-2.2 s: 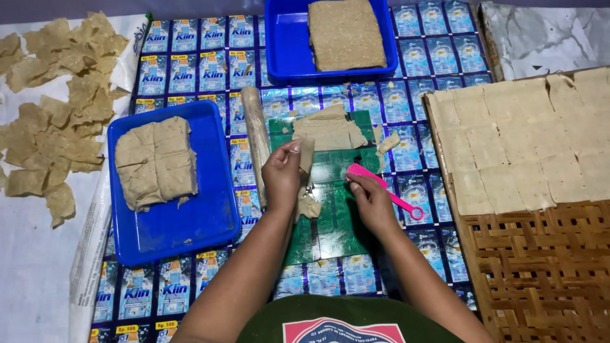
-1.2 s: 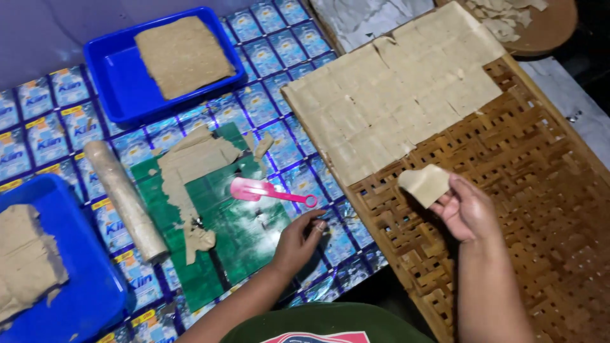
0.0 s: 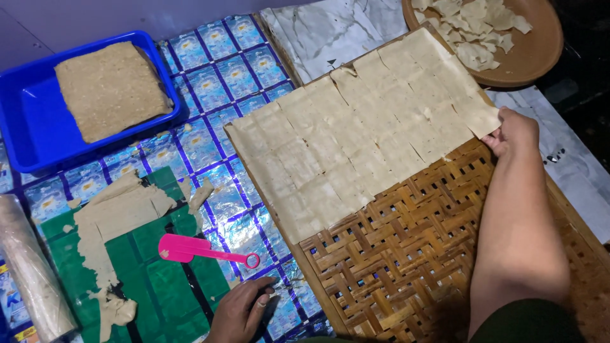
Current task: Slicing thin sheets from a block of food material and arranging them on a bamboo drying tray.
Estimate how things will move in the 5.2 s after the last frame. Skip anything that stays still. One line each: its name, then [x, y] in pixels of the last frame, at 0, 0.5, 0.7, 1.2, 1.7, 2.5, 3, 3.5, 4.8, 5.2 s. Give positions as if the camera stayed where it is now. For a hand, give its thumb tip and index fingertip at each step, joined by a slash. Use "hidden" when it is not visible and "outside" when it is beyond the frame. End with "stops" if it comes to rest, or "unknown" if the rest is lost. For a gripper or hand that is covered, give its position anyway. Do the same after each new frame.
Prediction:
pink plastic spatula: [203, 251] [203, 251] [203, 251] [203, 251] [160, 302] [125, 282] [128, 242] [76, 248] [156, 236] [154, 221]
ragged sheet of dough: [119, 210] [119, 210] [119, 210] [119, 210] [119, 210] [119, 210] [112, 222] [102, 234] [93, 236] [98, 223]
left hand: [267, 298]/[271, 282] [268, 298]/[272, 281] [266, 299]/[270, 281] [234, 320]/[243, 299] [72, 342]/[62, 325] outside/[46, 322] outside/[38, 327] outside/[42, 328] stops
right hand: [504, 109]/[498, 110] [505, 108]/[498, 111] [503, 121]/[500, 126] [286, 230]/[272, 228] [194, 310]/[171, 301] [151, 284]/[135, 278] [146, 263]/[138, 244] [103, 277]/[100, 248] [189, 251]/[177, 238] [167, 218]/[179, 215]

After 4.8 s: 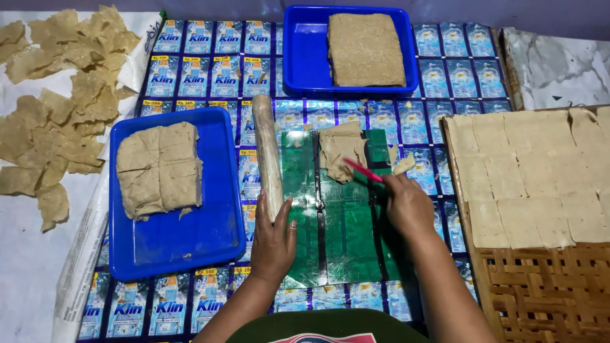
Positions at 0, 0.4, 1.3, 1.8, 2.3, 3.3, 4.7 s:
pink plastic spatula: [368, 172] [362, 160] [357, 147] [331, 153] [312, 227] [332, 234] [332, 234]
plastic-wrapped rolling pin: [269, 158] [269, 158] [269, 158] [269, 158] [271, 149] [338, 153] [339, 149]
left hand: [293, 221]/[291, 198] [293, 220]/[291, 197] [293, 222]/[290, 196] [291, 219]/[287, 195] [281, 193]/[256, 166] [315, 144]/[302, 149] [307, 129]/[308, 104]
right hand: [390, 196]/[380, 181] [376, 162]/[379, 165] [384, 151]/[364, 140] [349, 159]/[340, 153] [329, 237]/[317, 221] [366, 132]/[377, 144] [360, 118]/[364, 97]

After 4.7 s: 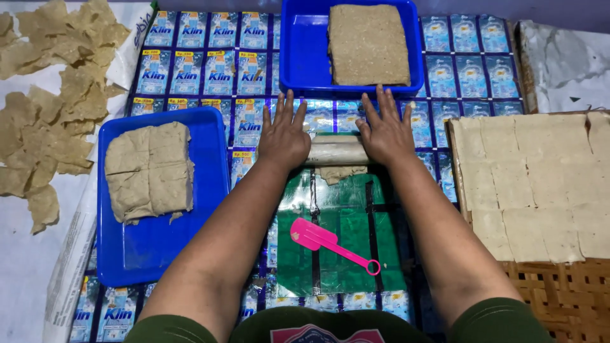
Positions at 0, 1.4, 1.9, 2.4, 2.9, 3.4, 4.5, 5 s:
plastic-wrapped rolling pin: [336, 152] [342, 177] [327, 167] [326, 171] [327, 182] [321, 198] [330, 185] [327, 205]
left hand: [301, 134]/[303, 106] [336, 150]/[332, 129] [297, 150]/[292, 126] [296, 153]/[290, 133] [298, 172]/[294, 150] [305, 203]/[302, 175] [307, 171]/[299, 143] [301, 202]/[294, 177]
right hand: [358, 122]/[364, 98] [372, 203]/[372, 176] [351, 151]/[361, 131] [349, 169]/[368, 139] [354, 182]/[365, 152] [361, 225]/[363, 199] [360, 181]/[360, 156] [356, 199]/[366, 170]

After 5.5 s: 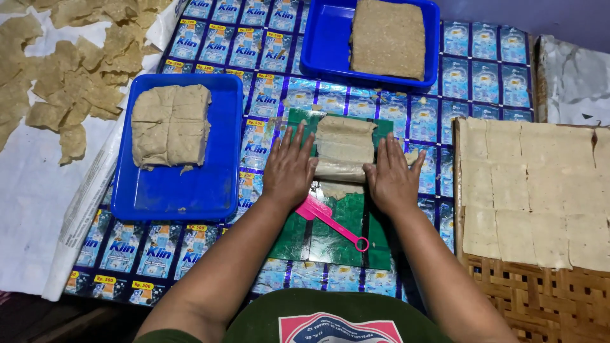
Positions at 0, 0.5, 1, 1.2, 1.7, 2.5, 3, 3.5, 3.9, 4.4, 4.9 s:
pink plastic spatula: [326, 219] [326, 219] [326, 219] [326, 219] [317, 222] [396, 184] [368, 182] [373, 175] [370, 215] [371, 197] [372, 163]
plastic-wrapped rolling pin: [338, 170] [345, 150] [338, 183] [334, 192] [296, 135] [290, 141] stops
left hand: [316, 158]/[312, 135] [322, 122]/[313, 99] [308, 185]/[311, 159] [308, 204]/[305, 175] [290, 183]/[270, 161] [283, 182]/[271, 164] stops
right hand: [365, 165]/[382, 140] [374, 123]/[385, 103] [365, 193]/[381, 164] [361, 210]/[379, 181] [330, 233]/[324, 221] [409, 191]/[405, 189] [377, 186]/[374, 184] [373, 192]/[381, 193] [368, 229]/[377, 232] [367, 210]/[375, 214] [369, 175]/[375, 178]

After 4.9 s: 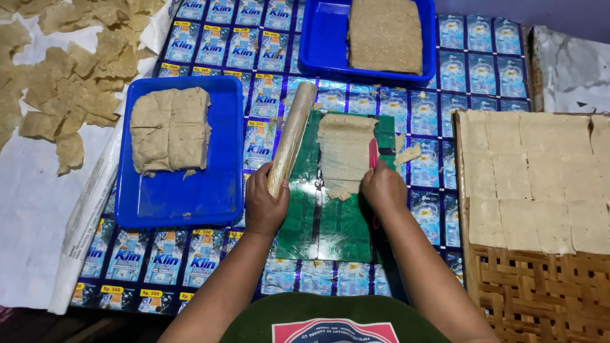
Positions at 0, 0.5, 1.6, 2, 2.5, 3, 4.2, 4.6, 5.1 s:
pink plastic spatula: [374, 160] [339, 195] [334, 153] [418, 161] [400, 152] [373, 150] [386, 168] [410, 167] [370, 207]
right hand: [371, 172]/[376, 175] [338, 209]/[344, 206] [331, 165]/[338, 163] [426, 166]/[420, 166] [405, 153]/[403, 155] [375, 153]/[377, 153] [381, 181]/[385, 180] [401, 180]/[406, 183] [365, 221]/[368, 225]

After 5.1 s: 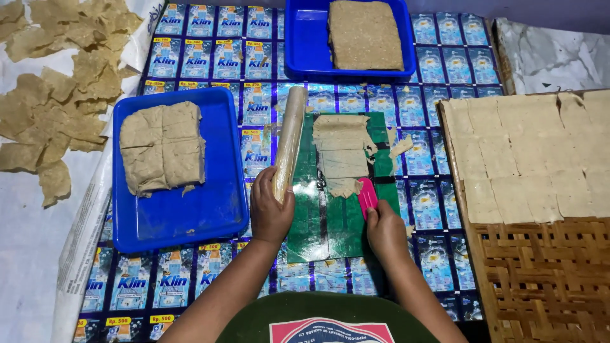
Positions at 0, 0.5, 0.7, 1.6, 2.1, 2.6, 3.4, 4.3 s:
pink plastic spatula: [368, 199] [351, 213] [351, 217] [390, 169] [382, 183] [372, 178] stops
thin square dough slice: [344, 163] [344, 163] [344, 163] [354, 153] [347, 147] [417, 187] [487, 216] [499, 240]
left hand: [289, 188]/[277, 168] [292, 191]/[281, 172] [310, 201]/[310, 182] [355, 157]/[356, 150] [336, 137]/[340, 128] [409, 168]/[410, 162] [454, 230]/[461, 225] [452, 229]/[462, 228]
right hand: [370, 211]/[373, 215] [363, 228]/[355, 215] [367, 230]/[358, 214] [397, 174]/[387, 174] [387, 172]/[374, 163] [455, 191]/[435, 188] [524, 231]/[512, 222] [525, 254]/[519, 242]

